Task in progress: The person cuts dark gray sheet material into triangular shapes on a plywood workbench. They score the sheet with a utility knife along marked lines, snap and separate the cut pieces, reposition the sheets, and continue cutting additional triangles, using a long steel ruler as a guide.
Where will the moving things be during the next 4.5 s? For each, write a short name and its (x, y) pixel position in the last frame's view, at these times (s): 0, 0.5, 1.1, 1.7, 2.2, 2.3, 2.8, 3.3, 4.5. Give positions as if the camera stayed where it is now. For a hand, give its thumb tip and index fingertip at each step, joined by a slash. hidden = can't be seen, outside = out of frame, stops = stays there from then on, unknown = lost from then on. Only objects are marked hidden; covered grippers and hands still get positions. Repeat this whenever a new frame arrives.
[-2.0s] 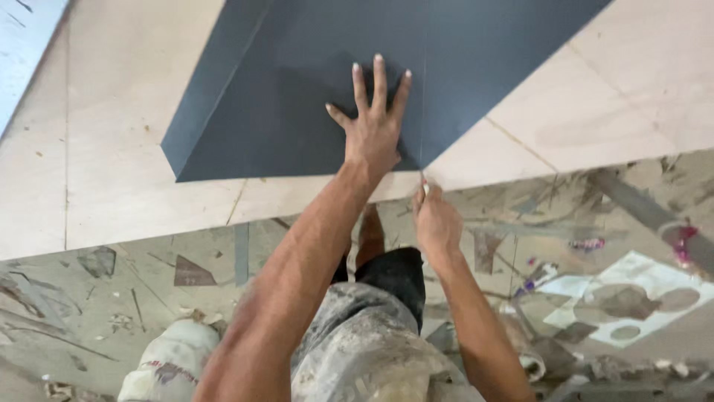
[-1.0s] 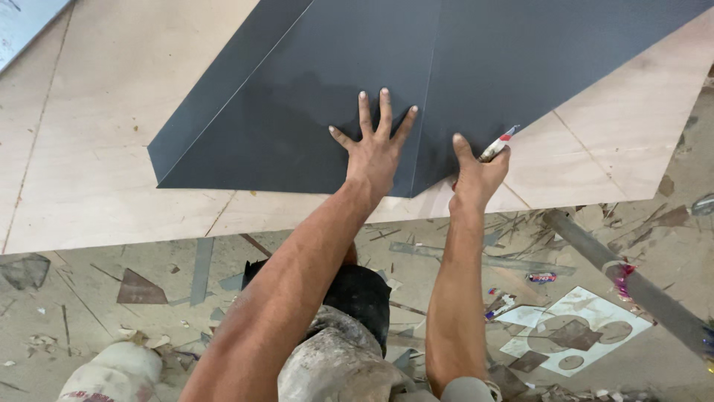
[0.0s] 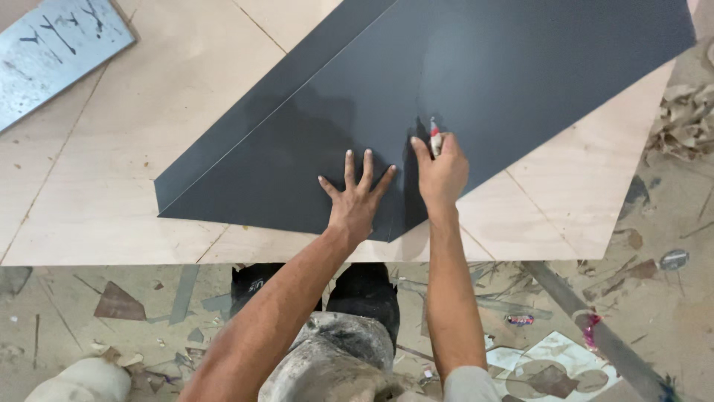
utility knife with red and white handle: (436, 141) (407, 142) (507, 169) (566, 181) (547, 189) (555, 175) (585, 152) (439, 12) (498, 184)
dark gray triangular sheet: (324, 134) (324, 134) (324, 134) (313, 137) (303, 130) (300, 136) (303, 130) (303, 130) (350, 166)
large dark gray angular sheet offcut: hidden hidden hidden (566, 39) (599, 7) (566, 19) (553, 25) (548, 31) (548, 31)
left hand: (365, 224)/(392, 169) (360, 169)/(377, 121) (366, 131)/(401, 66) (379, 126)/(409, 62) (392, 104)/(411, 56) (384, 117)/(408, 61) (384, 119)/(409, 54) (384, 115)/(408, 52) (339, 251)/(289, 260)
right hand: (415, 140)/(433, 146) (391, 142)/(411, 152) (500, 151)/(502, 152) (537, 152)/(568, 142) (529, 161)/(542, 155) (540, 154)/(548, 152) (574, 131)/(581, 131) outside (511, 148)/(513, 152)

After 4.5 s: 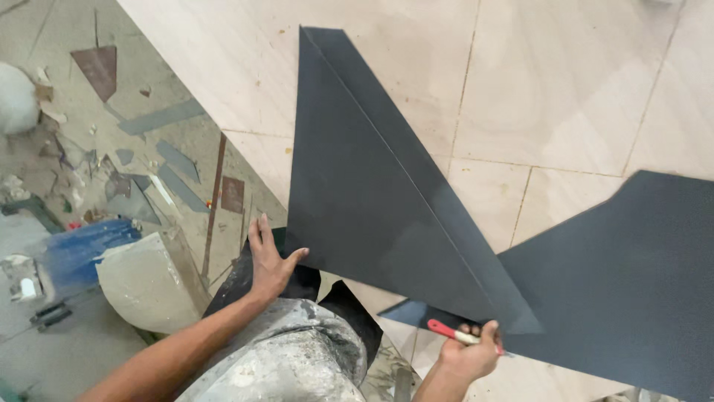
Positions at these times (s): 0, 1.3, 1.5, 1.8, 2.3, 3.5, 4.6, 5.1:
utility knife with red and white handle: (460, 335) (416, 330) (433, 273) (426, 270) (428, 270) (449, 266) (447, 259) (440, 255)
dark gray triangular sheet: (385, 207) (314, 138) (307, 159) (305, 169) (310, 165) (326, 120) (320, 109) (323, 108)
left hand: (308, 251)/(269, 215) (235, 198)/(218, 157) (228, 206)/(211, 161) (228, 203)/(202, 160) (228, 202)/(207, 163) (246, 189)/(234, 161) (244, 183)/(232, 156) (231, 137)/(205, 93)
right hand: (495, 324)/(494, 328) (421, 294)/(422, 295) (414, 264)/(427, 264) (401, 274)/(424, 264) (404, 272)/(428, 267) (425, 267)/(449, 261) (422, 262)/(444, 260) (416, 260)/(438, 259)

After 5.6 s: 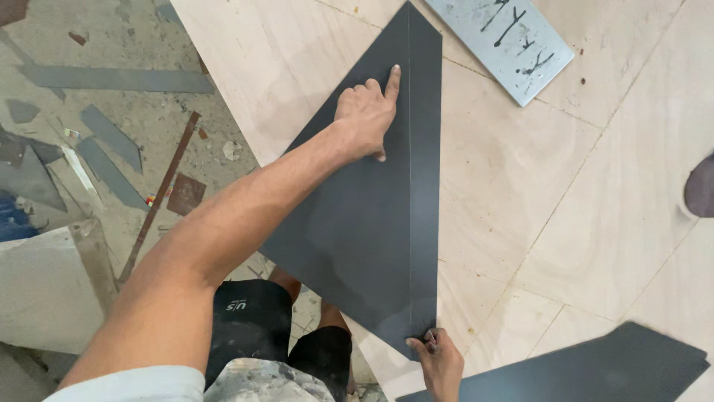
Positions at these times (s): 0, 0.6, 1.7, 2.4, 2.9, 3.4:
utility knife with red and white handle: (432, 341) (432, 239) (414, 44) (411, 139) (416, 209) hidden
left hand: (379, 164)/(392, 66) (370, 160)/(390, 60) (367, 154)/(395, 78) (370, 152)/(393, 78) (372, 165)/(388, 87) unknown
right hand: (410, 341)/(430, 341) (433, 225)/(433, 205) (406, 52)/(419, 67) (403, 150)/(417, 160) (404, 209)/(418, 220) (410, 193)/(417, 195)

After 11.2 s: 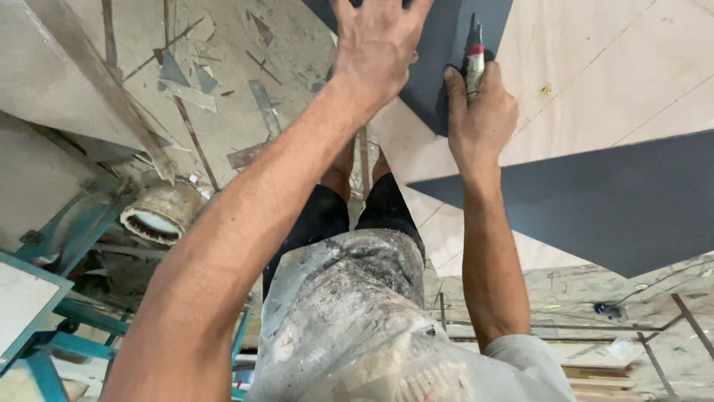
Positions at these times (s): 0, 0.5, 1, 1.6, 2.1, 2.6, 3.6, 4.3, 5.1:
utility knife with red and white handle: (475, 67) (586, 62) (586, 62) (586, 62) (586, 62) (586, 62) (586, 62) (586, 62) (567, 72)
right hand: (450, 69)/(472, 85) (507, 88)/(562, 74) (441, 106)/(490, 88) (499, 81)/(505, 69) (447, 1)/outside outside outside outside (526, 71)/(571, 64)

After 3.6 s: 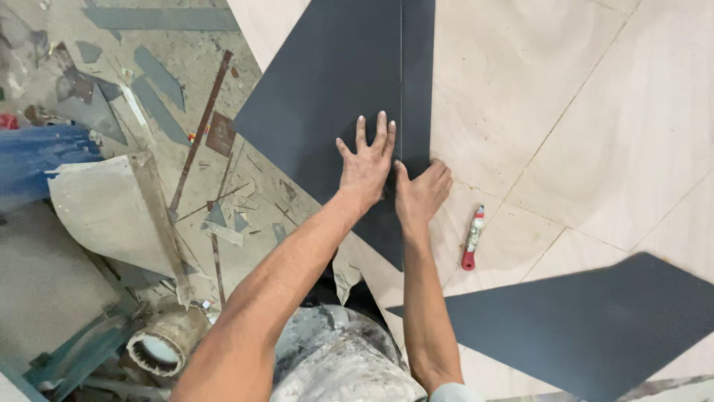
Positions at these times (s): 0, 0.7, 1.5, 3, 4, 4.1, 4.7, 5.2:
utility knife with red and white handle: (474, 237) (474, 237) (474, 232) (415, 120) (476, 161) stops
narrow dark gray strip: hidden hidden (573, 208) (558, 216) stops
left hand: (378, 196)/(392, 124) (390, 177)/(401, 132) (373, 187)/(395, 129) (383, 192)/(402, 138) (379, 189)/(399, 132) stops
right hand: (399, 165)/(432, 162) (406, 159)/(423, 158) (456, 231)/(482, 228) (410, 134)/(424, 147) (436, 134)/(458, 114) (418, 135)/(446, 115) (412, 127)/(442, 120) (410, 124)/(434, 117)

